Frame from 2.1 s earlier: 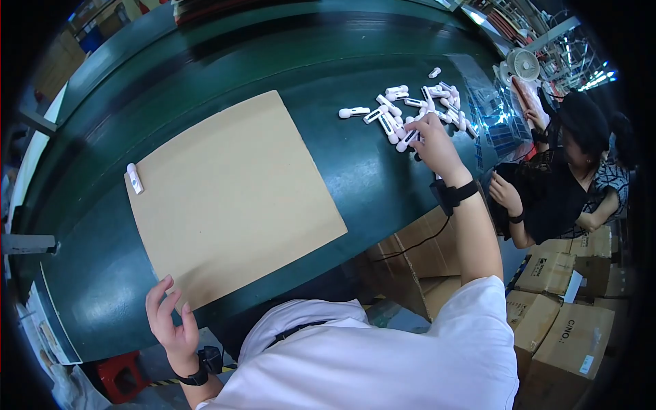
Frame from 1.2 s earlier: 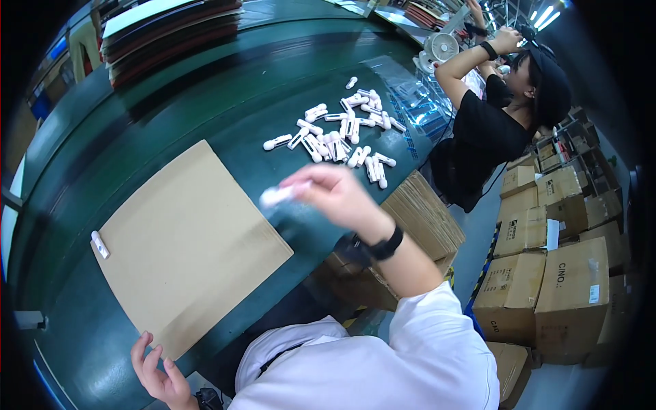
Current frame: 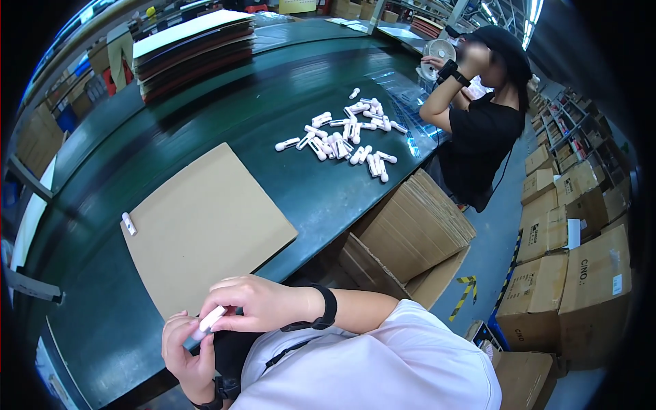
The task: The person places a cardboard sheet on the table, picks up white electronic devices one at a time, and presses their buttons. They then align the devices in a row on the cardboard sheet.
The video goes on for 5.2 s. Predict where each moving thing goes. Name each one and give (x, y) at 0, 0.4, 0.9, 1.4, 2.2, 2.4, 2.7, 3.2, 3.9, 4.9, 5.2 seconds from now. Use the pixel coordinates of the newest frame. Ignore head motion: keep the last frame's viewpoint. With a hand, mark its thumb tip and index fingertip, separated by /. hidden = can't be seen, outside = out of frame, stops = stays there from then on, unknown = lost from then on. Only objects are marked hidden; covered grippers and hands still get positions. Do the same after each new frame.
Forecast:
white handheld device with rounded head: (209, 322) (214, 317) (220, 310) (214, 297) (203, 300) (214, 296) (215, 296) (216, 296) (216, 298) (221, 295) (222, 297)

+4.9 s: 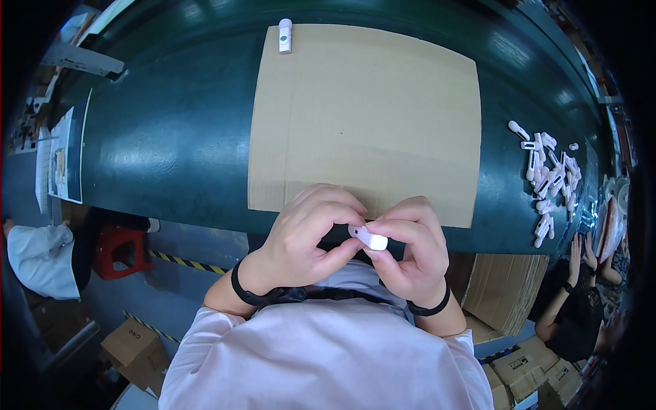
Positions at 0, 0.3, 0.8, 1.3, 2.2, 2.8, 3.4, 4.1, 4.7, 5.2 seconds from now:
white handheld device with rounded head: (370, 238) (367, 239) (338, 232) (345, 227) (360, 264) (443, 235) (321, 61) (323, 47) (316, 42) (311, 42)
left hand: (358, 239)/(360, 221) (357, 240)/(361, 220) (340, 234)/(341, 222) (341, 236)/(337, 215) (337, 264)/(346, 255) (236, 182)/(244, 166) (259, 67)/(258, 61) (299, 65)/(293, 20) (294, 63)/(294, 21) unknown
right hand: (363, 242)/(373, 226) (361, 240)/(368, 227) (359, 227)/(353, 190) (369, 236)/(362, 218) (376, 279)/(381, 257) (450, 242)/(449, 216) (330, 46)/(330, 37) (326, 38)/(326, 29) (326, 62)/(310, 27) (323, 62)/(305, 25)

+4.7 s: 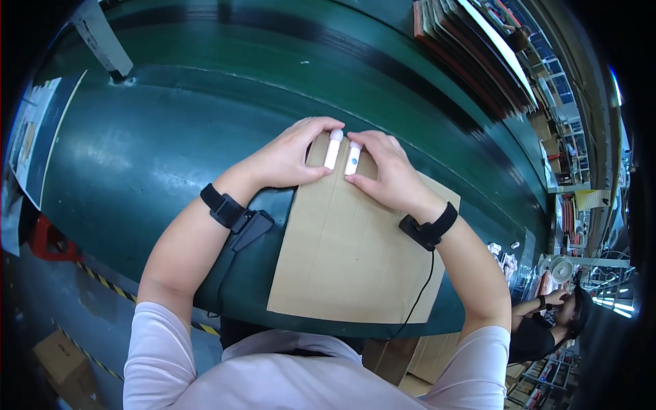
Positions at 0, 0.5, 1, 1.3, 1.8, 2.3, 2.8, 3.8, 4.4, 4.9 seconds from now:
right hand: (352, 178)/(351, 138) (350, 177)/(348, 133) (409, 248)/(424, 202) (441, 317)/(462, 297) (459, 324)/(472, 318) (466, 316)/(476, 310) (469, 312)/(477, 307) (545, 304)/(552, 305) (559, 324)/(562, 324) (475, 332)/(479, 326)

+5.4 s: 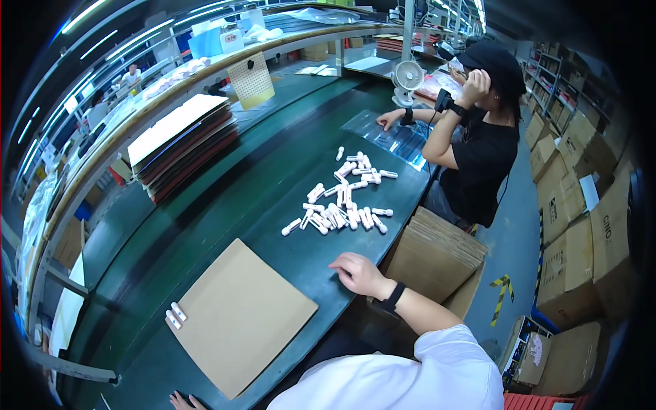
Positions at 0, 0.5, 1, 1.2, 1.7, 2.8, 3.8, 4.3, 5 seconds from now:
right hand: (339, 271)/(334, 267) (329, 278)/(327, 278) stops

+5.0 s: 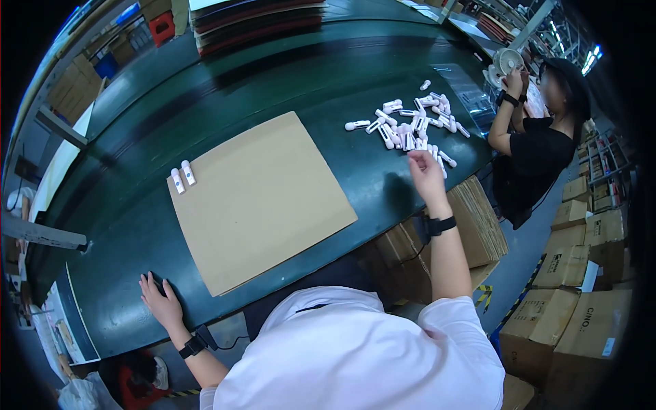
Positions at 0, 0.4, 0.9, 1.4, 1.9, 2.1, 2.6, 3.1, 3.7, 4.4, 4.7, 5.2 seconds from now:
white handheld device with rounded head: hidden hidden (425, 139) (364, 253) (333, 287) (333, 290) (327, 290) (327, 287) (278, 233) (240, 244) (239, 248) (237, 250)
left hand: (162, 283)/(148, 274) (163, 286)/(148, 276) (163, 286)/(149, 276) (235, 329)/(231, 324) (255, 313)/(254, 313) (254, 307)/(253, 308) (253, 300)/(251, 300) (256, 320)/(254, 321) (222, 269)/(216, 251) (235, 257)/(224, 239) (242, 260)/(230, 240) (238, 259)/(230, 242)
right hand: (408, 161)/(409, 155) (410, 141)/(419, 139) (414, 138)/(422, 138) (366, 261)/(362, 249) (329, 295)/(326, 288) (328, 298)/(325, 290) (325, 298)/(325, 289) (327, 295)/(329, 287) (282, 244)/(263, 212) (252, 252)/(243, 234) stops

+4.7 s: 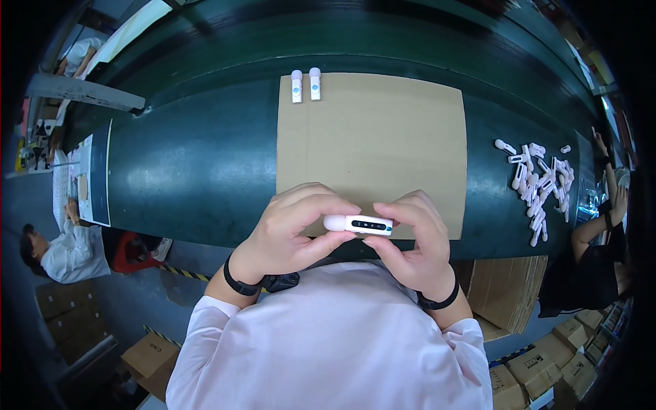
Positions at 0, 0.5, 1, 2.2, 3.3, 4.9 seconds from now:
white handheld device with rounded head: (358, 223) (355, 226) (349, 227) (369, 208) (492, 159) (344, 91)
left hand: (352, 235)/(353, 210) (348, 232)/(354, 214) (354, 234)/(362, 217) (337, 231)/(345, 210) (311, 105)/(319, 65) (304, 174)/(304, 145)
right hand: (367, 233)/(378, 213) (368, 237)/(379, 216) (364, 233)/(375, 217) (377, 199)/(371, 182) (498, 159)/(497, 143) (342, 80)/(344, 78)

